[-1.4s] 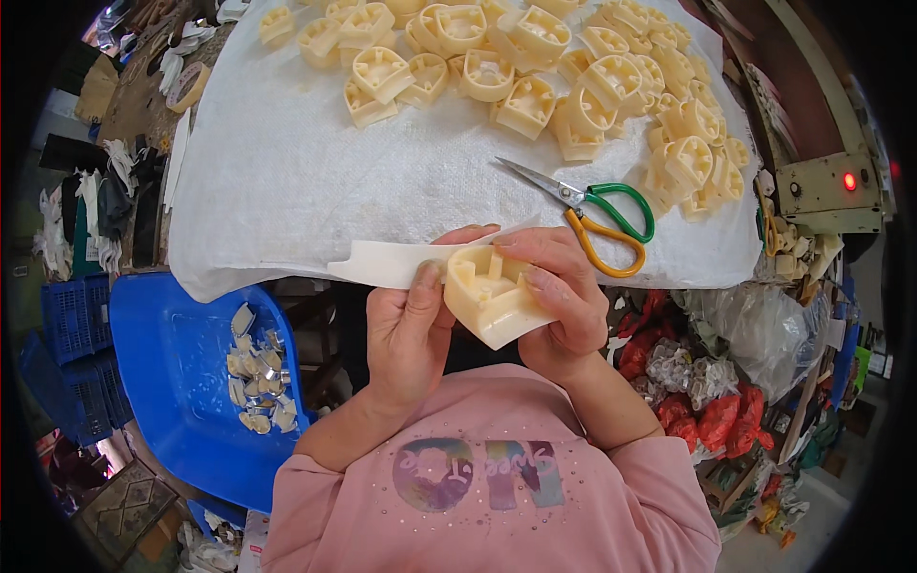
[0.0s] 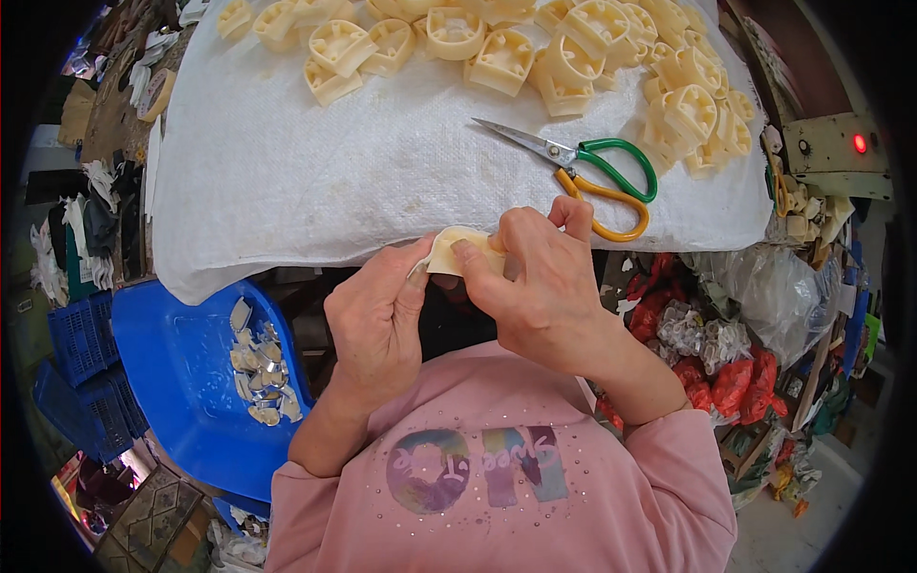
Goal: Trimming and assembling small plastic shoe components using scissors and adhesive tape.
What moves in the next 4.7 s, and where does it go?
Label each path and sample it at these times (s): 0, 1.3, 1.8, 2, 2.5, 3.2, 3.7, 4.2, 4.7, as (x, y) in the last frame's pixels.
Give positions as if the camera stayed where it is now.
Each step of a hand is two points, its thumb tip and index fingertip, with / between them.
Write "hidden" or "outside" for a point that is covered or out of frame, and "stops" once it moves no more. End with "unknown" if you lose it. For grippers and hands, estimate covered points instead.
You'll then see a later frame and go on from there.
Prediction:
cream plastic shoe heel: (466, 252) (480, 249) (479, 273) (477, 281) (480, 263) (487, 287) (485, 271) (474, 277) (480, 293)
silver foil strip with white backing: (426, 262) (461, 257) (462, 264) (463, 271) (459, 242) (520, 261) (514, 282) (495, 272) (511, 265)
left hand: (420, 266)/(429, 238) (445, 279)/(443, 230) (473, 280)/(459, 264) (479, 276)/(462, 277) (481, 289)/(465, 280) (474, 309)/(467, 310) (471, 306)/(467, 307) (459, 293)/(466, 298) (473, 324)/(476, 321)
right hand: (491, 286)/(465, 266) (505, 265)/(482, 258) (511, 286)/(476, 266) (513, 295)/(474, 270) (506, 282)/(471, 276) (560, 251)/(538, 234) (578, 297)/(552, 294) (509, 289)/(499, 249) (543, 246)/(525, 252)

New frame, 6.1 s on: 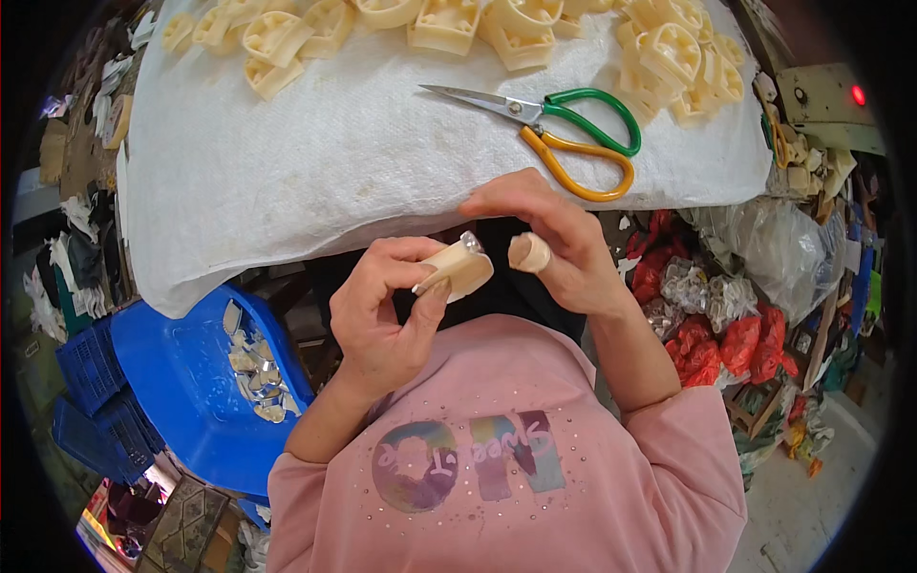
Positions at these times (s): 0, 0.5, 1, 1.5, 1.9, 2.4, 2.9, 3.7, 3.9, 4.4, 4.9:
cream plastic shoe heel: (457, 269) (472, 273) (478, 278) (496, 257) (457, 273) (447, 287) (478, 309) (436, 274) (449, 277) (441, 262) (437, 252)
silver foil strip with white backing: (471, 244) (483, 302) (507, 266) (464, 292) (456, 231) (462, 251) (452, 279) (439, 233) (432, 232) (415, 229) (411, 214)
left hand: (449, 285)/(433, 278) (457, 272)/(444, 261) (464, 269)/(453, 258) (455, 320)/(444, 216) (439, 267)/(459, 204) (426, 258)/(452, 202) (420, 267)/(459, 195) (377, 229)/(423, 211) (406, 237)/(432, 223) (448, 283)/(423, 191) (328, 237)/(417, 169)
right hand: (500, 255)/(474, 207) (486, 250)/(483, 241) (535, 198)/(515, 199) (502, 282)/(509, 176) (461, 314)/(482, 200) (459, 312)/(457, 231) (461, 264)/(458, 269) (469, 275)/(429, 219) (464, 284)/(435, 224) (470, 270)/(445, 201) (499, 237)/(481, 171)

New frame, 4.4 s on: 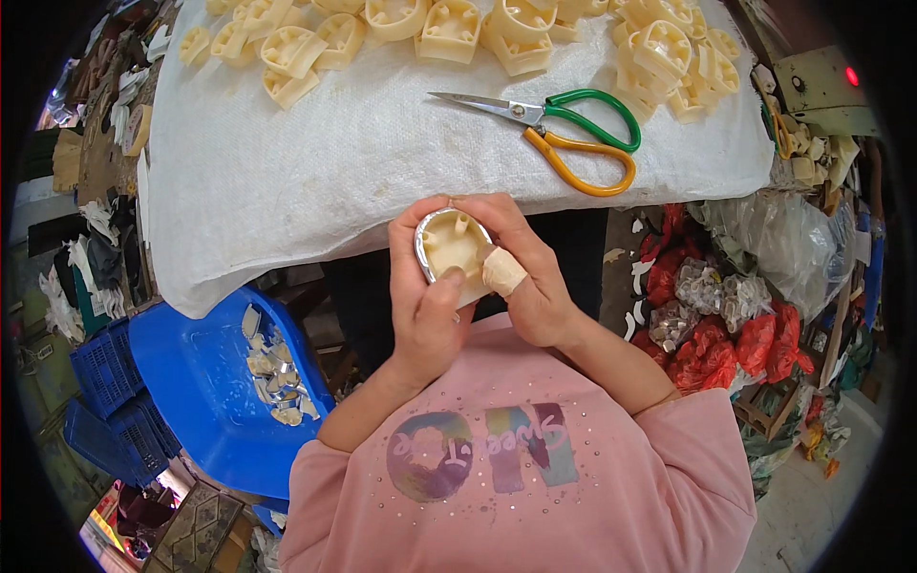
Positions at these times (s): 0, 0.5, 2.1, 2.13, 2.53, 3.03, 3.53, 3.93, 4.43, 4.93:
cream plastic shoe heel: (454, 255) (451, 245) (466, 236) (465, 235) (457, 230) (490, 245) (515, 229) (497, 258) (506, 277) (431, 183)
silver foil strip with white backing: (430, 225) (425, 211) (482, 191) (481, 191) (484, 192) (487, 235) (543, 248) (524, 274) (536, 280) (428, 159)
left hand: (461, 273)/(436, 191) (350, 231)/(430, 171) (490, 238)/(441, 198) (490, 236)/(441, 197) (484, 233)/(427, 193) (492, 282)/(459, 219) (459, 282)/(444, 217) (470, 273)/(460, 264) (487, 290)/(491, 288) (428, 222)/(445, 210)
right hand: (481, 263)/(457, 198) (508, 230)/(489, 170) (507, 211)/(473, 189) (501, 216)/(472, 189) (487, 222)/(466, 184) (505, 247)/(493, 217) (526, 169)/(495, 183) (500, 198)/(470, 221) (483, 202)/(452, 223) (603, 159)/(584, 110)

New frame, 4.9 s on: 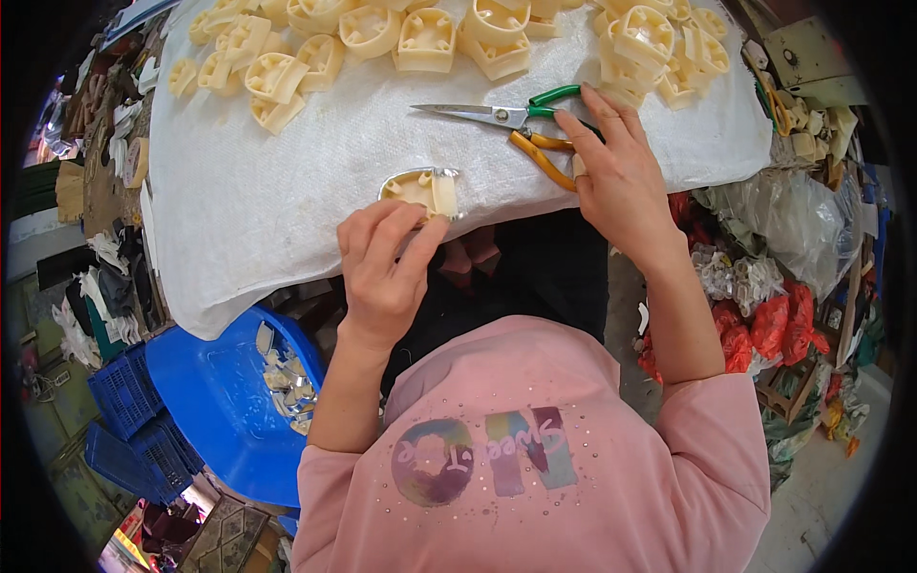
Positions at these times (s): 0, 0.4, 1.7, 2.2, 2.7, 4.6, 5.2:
cream plastic shoe heel: (421, 195) (412, 202) hidden (399, 197) (401, 197) (347, 260) (277, 402)
silver foil strip with white backing: (415, 172) (415, 176) hidden (399, 170) (404, 172) (351, 229) hidden
scissors with green and yellow handles: (527, 122) (553, 143) (521, 274) (556, 210) (616, 104) (531, 127) (467, 123)
left hand: (422, 233)/(436, 221) (415, 237)/(410, 211) unknown
right hand: (594, 154)/(568, 106) (581, 190)/(577, 121) (526, 326)/(512, 274) (582, 285)/(572, 190) (604, 130)/(590, 42) (512, 166)/(502, 95) (501, 161)/(475, 117)

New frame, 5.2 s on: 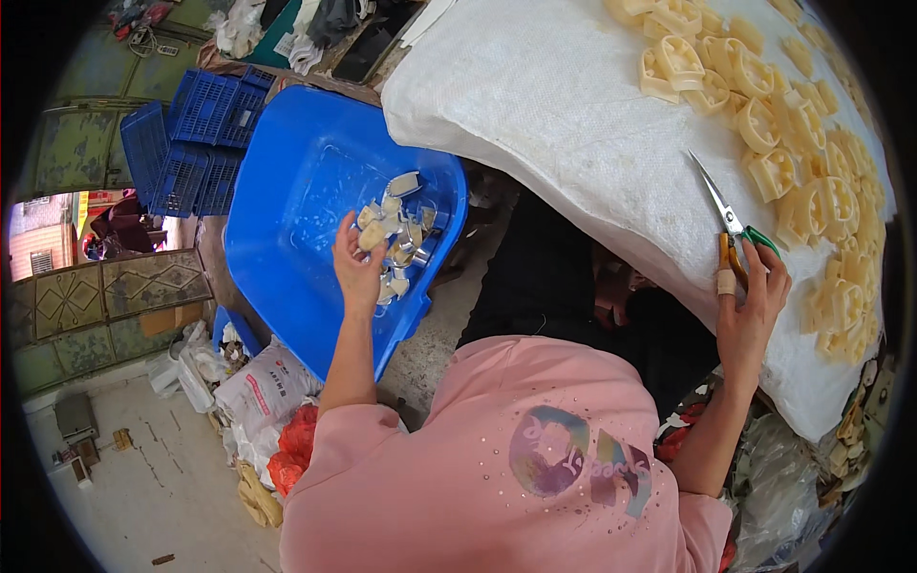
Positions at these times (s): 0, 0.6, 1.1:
scissors with green and yellow handles: (735, 233) (721, 220) (778, 246)
left hand: (388, 242)/(360, 213) (518, 186)/(517, 145) (672, 219)/(701, 192)
right hand: (732, 277)/(749, 240) (705, 265)/(729, 243) (749, 307)/(775, 286)

